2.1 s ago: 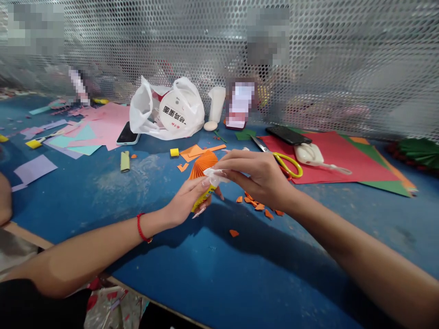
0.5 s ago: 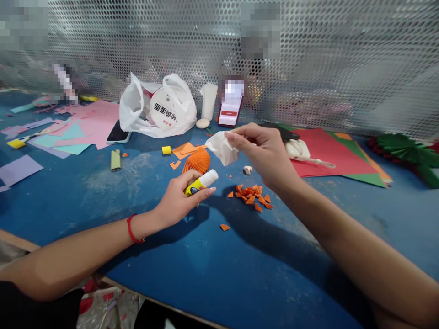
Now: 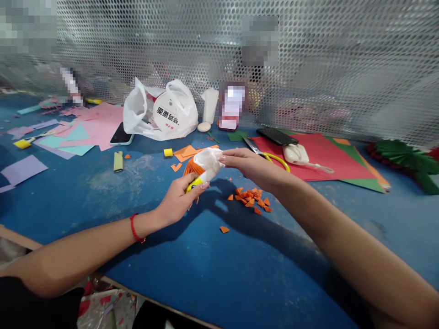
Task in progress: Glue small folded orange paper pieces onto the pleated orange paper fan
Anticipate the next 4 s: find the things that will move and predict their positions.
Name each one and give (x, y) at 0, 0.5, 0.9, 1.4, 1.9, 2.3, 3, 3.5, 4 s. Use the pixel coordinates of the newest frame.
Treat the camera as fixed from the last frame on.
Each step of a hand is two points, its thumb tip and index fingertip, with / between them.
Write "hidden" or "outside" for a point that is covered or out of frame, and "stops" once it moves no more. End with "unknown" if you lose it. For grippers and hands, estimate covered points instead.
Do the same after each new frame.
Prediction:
yellow glue stick: (199, 181) (194, 174) (200, 180) (202, 183) (194, 180) (181, 168) (186, 172) (185, 172) (184, 168)
crumpled white tissue: (209, 161) (207, 152) (215, 150) (213, 150) (218, 144) (213, 147) (216, 147) (213, 157) (212, 129)
left hand: (209, 184)/(206, 188) (204, 175)/(202, 183) (209, 184)/(206, 189) (211, 192)/(208, 182) (207, 188)/(200, 178) (198, 175)/(186, 172) (201, 178)/(190, 176) (198, 175)/(190, 172) (192, 165)/(189, 167)
right hand: (214, 158)/(209, 163) (219, 175)/(206, 166) (215, 156)/(213, 160) (215, 163)/(208, 160) (210, 162)/(210, 157) (209, 162)/(207, 157) (208, 163)/(211, 162) (204, 175)/(207, 179) (221, 131)/(225, 131)

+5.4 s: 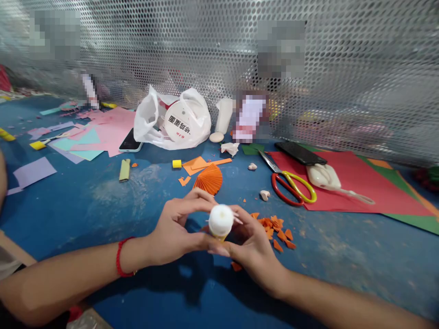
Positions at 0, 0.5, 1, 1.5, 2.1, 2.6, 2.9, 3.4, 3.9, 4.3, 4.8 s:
yellow glue stick: (221, 228) (211, 219) (216, 208) (207, 219) (212, 219) (214, 216) (213, 221) (215, 226) (216, 225) (269, 221) (303, 244)
left hand: (226, 249)/(227, 218) (217, 219)/(217, 202) (215, 203)/(226, 184) (226, 227)/(201, 200) (225, 228)/(221, 207) (222, 229)/(224, 202) (221, 228)/(217, 206) (224, 237)/(219, 212) (222, 228)/(227, 206) (230, 256)/(253, 238) (225, 292)/(256, 266)
right hand: (211, 246)/(216, 217) (211, 251)/(217, 219) (216, 235)/(220, 209) (204, 246)/(222, 220) (207, 249)/(224, 220) (207, 248)/(221, 221) (207, 252)/(216, 222) (204, 258)/(206, 228) (206, 260)/(203, 236) (263, 237)/(250, 218) (284, 249)/(296, 231)

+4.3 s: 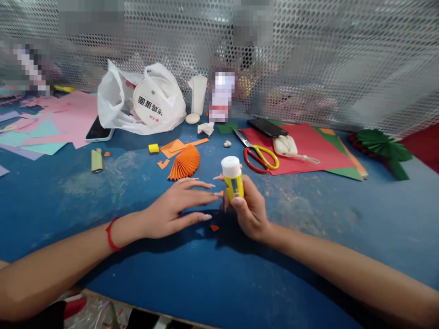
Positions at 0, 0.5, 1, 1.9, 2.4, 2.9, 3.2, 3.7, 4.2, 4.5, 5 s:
yellow glue stick: (234, 183) (259, 196) (277, 194) (262, 202) (230, 199) (223, 205) (223, 207) (222, 209) (224, 206) (240, 206) (235, 228)
small folded orange paper piece: (215, 228) (215, 228) (215, 228) (215, 228) (215, 228) (212, 212) (212, 213) (212, 213) (212, 211) (209, 205) (204, 213)
left hand: (205, 218)/(222, 199) (205, 247)/(228, 223) (205, 244)/(227, 219) (199, 237)/(215, 222) (199, 231)/(210, 218) (200, 230)/(210, 218) (200, 229)/(210, 217) (200, 228)/(210, 218) (200, 227)/(210, 219) (203, 218)/(207, 215) (204, 212)/(203, 217)
right hand: (228, 197)/(220, 184) (247, 204)/(254, 187) (268, 197)/(271, 190) (256, 210)/(257, 195) (221, 212)/(221, 199) (218, 216)/(213, 206) (218, 218)/(213, 209) (219, 219)/(211, 210) (219, 218)/(214, 209) (229, 218)/(228, 202) (216, 237)/(215, 219)

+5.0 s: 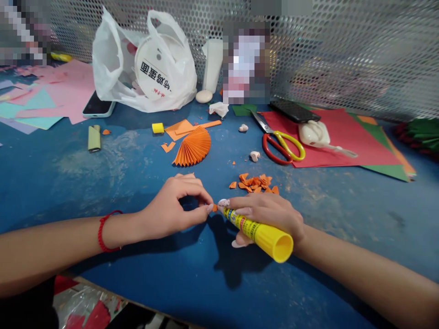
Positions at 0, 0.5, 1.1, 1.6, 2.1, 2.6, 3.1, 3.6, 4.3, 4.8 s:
yellow glue stick: (258, 232) (255, 209) (262, 169) (264, 167) (260, 176) (259, 185) (226, 209) (221, 207) (222, 209) (223, 205)
small folded orange paper piece: (215, 208) (211, 197) (218, 206) (217, 209) (213, 204) (210, 210) (208, 213) hidden hidden (208, 211)
left hand: (214, 206)/(212, 211) (208, 198)/(209, 202) (209, 204)/(216, 207) (209, 208)/(218, 211) (205, 204)/(215, 204) (198, 216)/(212, 207) (192, 221)/(204, 220) (191, 224)/(202, 219) (192, 224)/(193, 219) (195, 232)/(202, 219)
right hand: (230, 239)/(232, 218) (233, 212)/(243, 199) (262, 171)/(260, 167) (262, 170)/(265, 161) (253, 187)/(252, 157) (246, 194)/(241, 180) (208, 225)/(215, 198) (206, 216)/(209, 206) (205, 222)/(208, 208) (209, 213)/(211, 205)

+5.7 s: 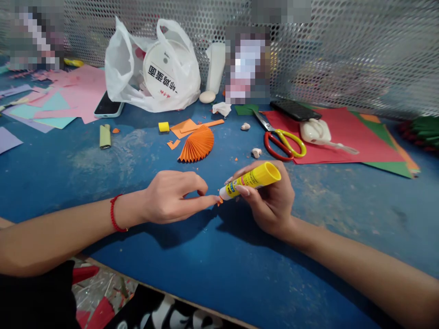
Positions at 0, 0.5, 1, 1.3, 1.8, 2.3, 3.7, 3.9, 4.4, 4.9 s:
yellow glue stick: (250, 180) (249, 182) (275, 214) (253, 207) (253, 205) (263, 208) (268, 195) (268, 197) (250, 209) (239, 217)
small folded orange paper piece: (219, 202) (218, 203) (218, 201) (217, 193) (217, 188) (219, 189) (223, 182) (223, 185) (222, 202) (217, 209)
pleated orange paper fan: (198, 144) (198, 144) (198, 144) (198, 144) (198, 144) (198, 144) (204, 161) (204, 173) (208, 182) (208, 180)
left hand: (209, 200)/(215, 199) (209, 202)/(197, 207) (213, 200)/(211, 199) (212, 198)/(209, 193) (213, 191)/(210, 187) (207, 191)/(207, 181) (190, 178)/(194, 176) (199, 193)/(196, 190) (212, 206)/(207, 199) (208, 203)/(205, 205)
right hand: (236, 186)/(245, 176) (235, 191)/(242, 178) (246, 210)/(248, 203) (226, 203)/(225, 190) (222, 192)/(224, 187) (228, 189)/(228, 192) (232, 183)/(233, 186) (234, 183)/(233, 188) (234, 198)/(227, 204) (227, 204)/(224, 213)

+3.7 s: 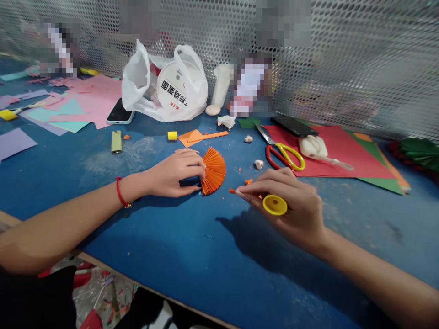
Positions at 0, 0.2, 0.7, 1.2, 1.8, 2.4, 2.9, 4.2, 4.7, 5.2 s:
yellow glue stick: (274, 205) (275, 207) (256, 217) (246, 225) (247, 229) (242, 226) (245, 224) (249, 224) (244, 218) (244, 219)
small folded orange paper piece: (232, 191) (232, 193) (230, 209) (224, 216) stops
pleated orange paper fan: (212, 170) (212, 181) (216, 190) (216, 188) stops
left hand: (199, 185)/(202, 183) (207, 200)/(204, 197) (219, 213)/(215, 206) (216, 210)/(212, 212) (217, 209)/(214, 211) (221, 213)/(222, 211) (222, 215)/(221, 215) (220, 209)/(222, 210) (220, 209)/(224, 206) (219, 211)/(221, 207)
right hand: (240, 193)/(242, 195) (242, 193)/(242, 197) (241, 206)/(234, 212) (234, 212)/(231, 221) (235, 213)/(232, 222) (237, 210)/(232, 219) (234, 209)/(234, 220) (238, 209)/(230, 215) (249, 211)/(235, 217) (247, 210)/(234, 217)

